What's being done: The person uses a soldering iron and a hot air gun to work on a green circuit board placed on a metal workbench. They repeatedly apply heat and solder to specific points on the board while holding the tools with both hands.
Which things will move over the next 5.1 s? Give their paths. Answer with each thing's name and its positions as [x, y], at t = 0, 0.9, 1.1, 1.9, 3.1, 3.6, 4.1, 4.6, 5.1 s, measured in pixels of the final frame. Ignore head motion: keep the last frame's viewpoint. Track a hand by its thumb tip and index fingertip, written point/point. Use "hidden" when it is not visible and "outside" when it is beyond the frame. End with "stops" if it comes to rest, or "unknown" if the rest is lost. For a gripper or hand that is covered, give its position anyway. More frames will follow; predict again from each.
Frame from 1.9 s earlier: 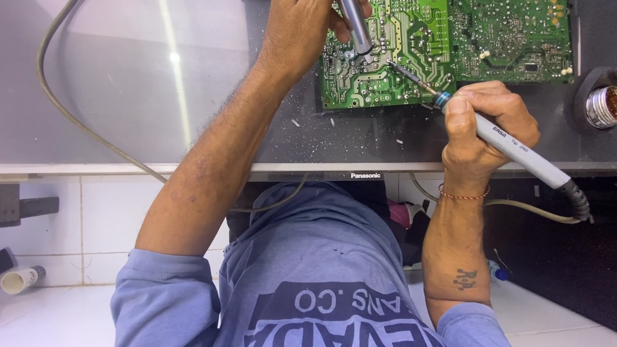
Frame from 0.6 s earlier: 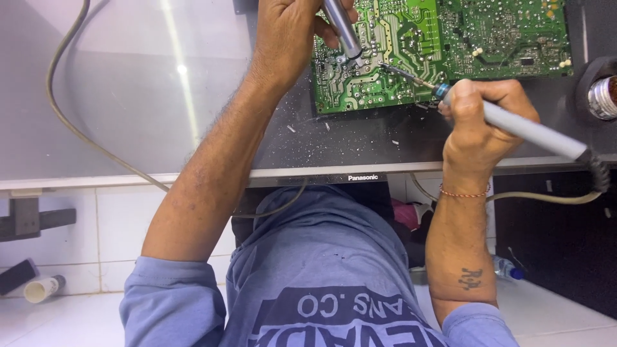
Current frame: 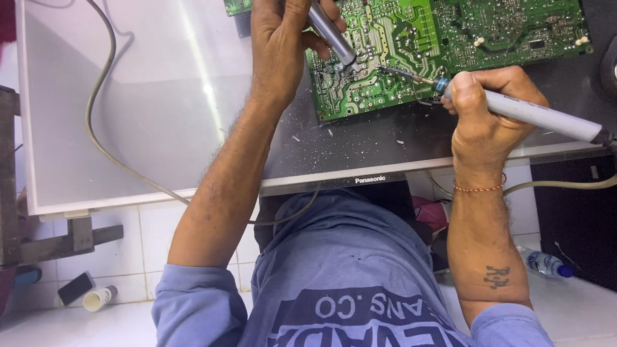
silver and blue desoldering pump: [316, 14] [309, 10] [305, 8] outside outside [337, 2] [338, 7] [340, 10] [346, 9]

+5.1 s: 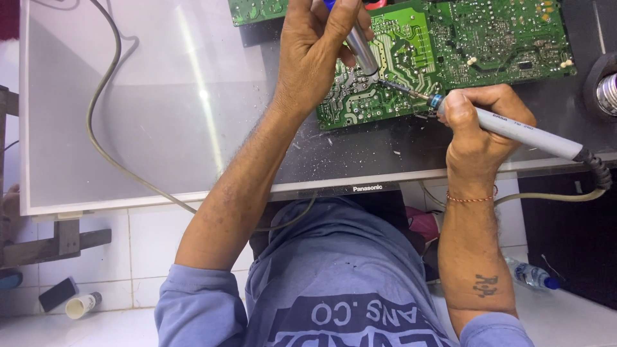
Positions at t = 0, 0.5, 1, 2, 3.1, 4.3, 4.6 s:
grey soldering iron: [495, 122] [501, 131] [490, 127] [480, 140] [482, 139] [483, 138] [470, 146]
silver and blue desoldering pump: [351, 28] [304, 10] [328, 31] [332, 35] stops
left hand: [346, 7]/outside outside [320, 1]/[338, 10] [331, 7]/[346, 20] stops
right hand: [457, 95]/[457, 102] [465, 103]/[466, 108] [454, 99]/[456, 105] [439, 108]/[448, 113] [446, 108]/[449, 113] [445, 108]/[451, 114] [434, 111]/[442, 118]

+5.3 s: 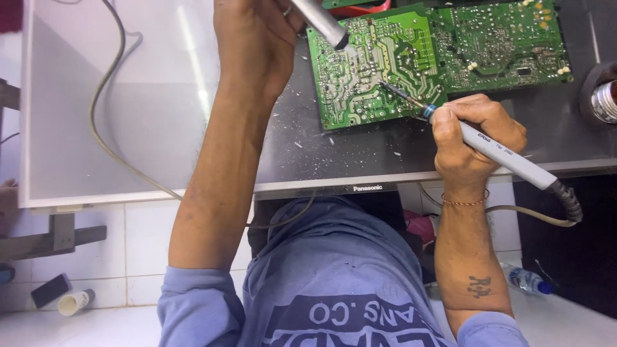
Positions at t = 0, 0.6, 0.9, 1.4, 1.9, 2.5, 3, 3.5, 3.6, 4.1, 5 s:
silver and blue desoldering pump: [252, 21] [161, 7] [166, 13] [190, 10] [332, 8] [350, 29] [347, 32] [348, 31] [349, 31] [351, 37] [339, 39]

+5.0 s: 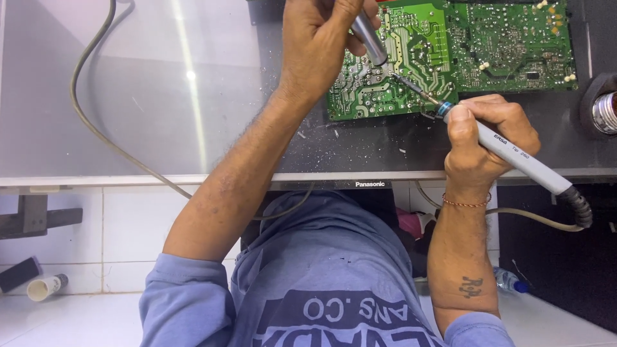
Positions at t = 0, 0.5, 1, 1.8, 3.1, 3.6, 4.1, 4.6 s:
grey soldering iron: [495, 141] [494, 139] [494, 142] [484, 147] [515, 83] [516, 85] [510, 82] [515, 87]
silver and blue desoldering pump: [359, 21] [361, 25] [345, 11] [356, 17] [337, 10] outside outside outside
right hand: [460, 109]/[466, 115] [460, 108]/[465, 113] [459, 110]/[464, 116] [450, 110]/[458, 114] [460, 63]/[465, 65] [461, 63]/[467, 68] [466, 63]/[470, 62] [460, 61]/[464, 66]

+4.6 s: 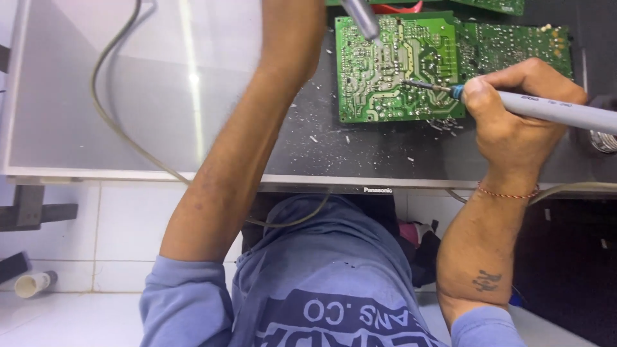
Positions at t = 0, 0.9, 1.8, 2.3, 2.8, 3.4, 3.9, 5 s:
grey soldering iron: [523, 105] [524, 113] [525, 114] [530, 130] [522, 130] [523, 126] [526, 127] [534, 107]
silver and blue desoldering pump: [356, 8] [380, 35] [373, 41] [360, 27] [366, 37] stops
left hand: outside/[366, 8] [383, 2]/[393, 17] [370, 6]/outside outside/[371, 9] [367, 1]/[374, 17] [367, 3]/[380, 28] stops
right hand: [472, 78]/[476, 83] [480, 85]/[485, 90] [480, 88]/[482, 93] [487, 102]/[494, 103] [481, 98]/[485, 105] [485, 98]/[487, 106] [489, 98]/[492, 107] [489, 85]/[496, 98]

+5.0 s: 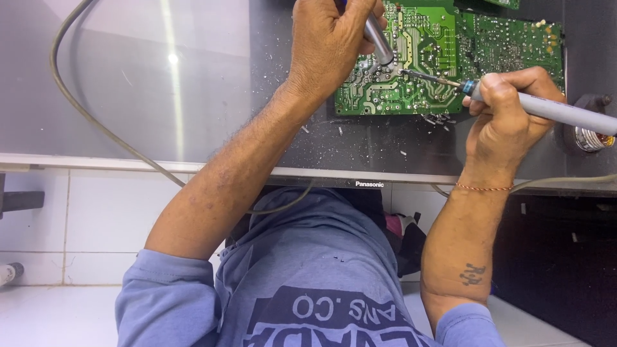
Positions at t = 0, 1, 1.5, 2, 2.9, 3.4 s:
grey soldering iron: [530, 104] [531, 109] [520, 125] [516, 136] [510, 137] [505, 141]
left hand: outside/[380, 11] outside/[379, 13] outside/[378, 14] outside outside outside
right hand: [487, 80]/[493, 93] [491, 84]/[495, 95] [481, 91]/[484, 104] [479, 100]/[481, 109] [474, 102]/[478, 112] [471, 108]/[478, 116]

